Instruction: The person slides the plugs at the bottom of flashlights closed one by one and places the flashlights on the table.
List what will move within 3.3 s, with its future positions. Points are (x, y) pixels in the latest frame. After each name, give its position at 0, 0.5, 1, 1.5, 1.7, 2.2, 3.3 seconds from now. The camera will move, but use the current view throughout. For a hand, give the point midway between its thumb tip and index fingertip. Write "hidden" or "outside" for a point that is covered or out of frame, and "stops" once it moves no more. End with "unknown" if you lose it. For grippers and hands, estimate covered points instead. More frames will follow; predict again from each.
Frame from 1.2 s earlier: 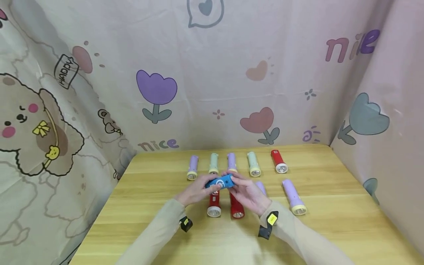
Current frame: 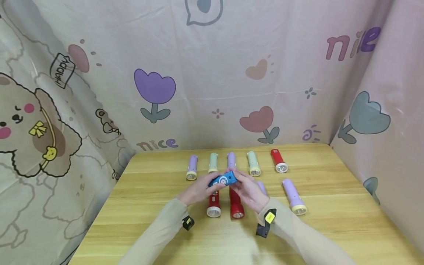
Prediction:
blue flashlight with white rim: (222, 180) (224, 180) (212, 175) (198, 183) (194, 189) (189, 199) (190, 199)
left hand: (222, 183) (224, 183) (212, 173) (195, 180) (191, 185) (186, 196) (188, 198)
right hand: (228, 169) (229, 169) (239, 169) (258, 170) (259, 178) (259, 186) (257, 189)

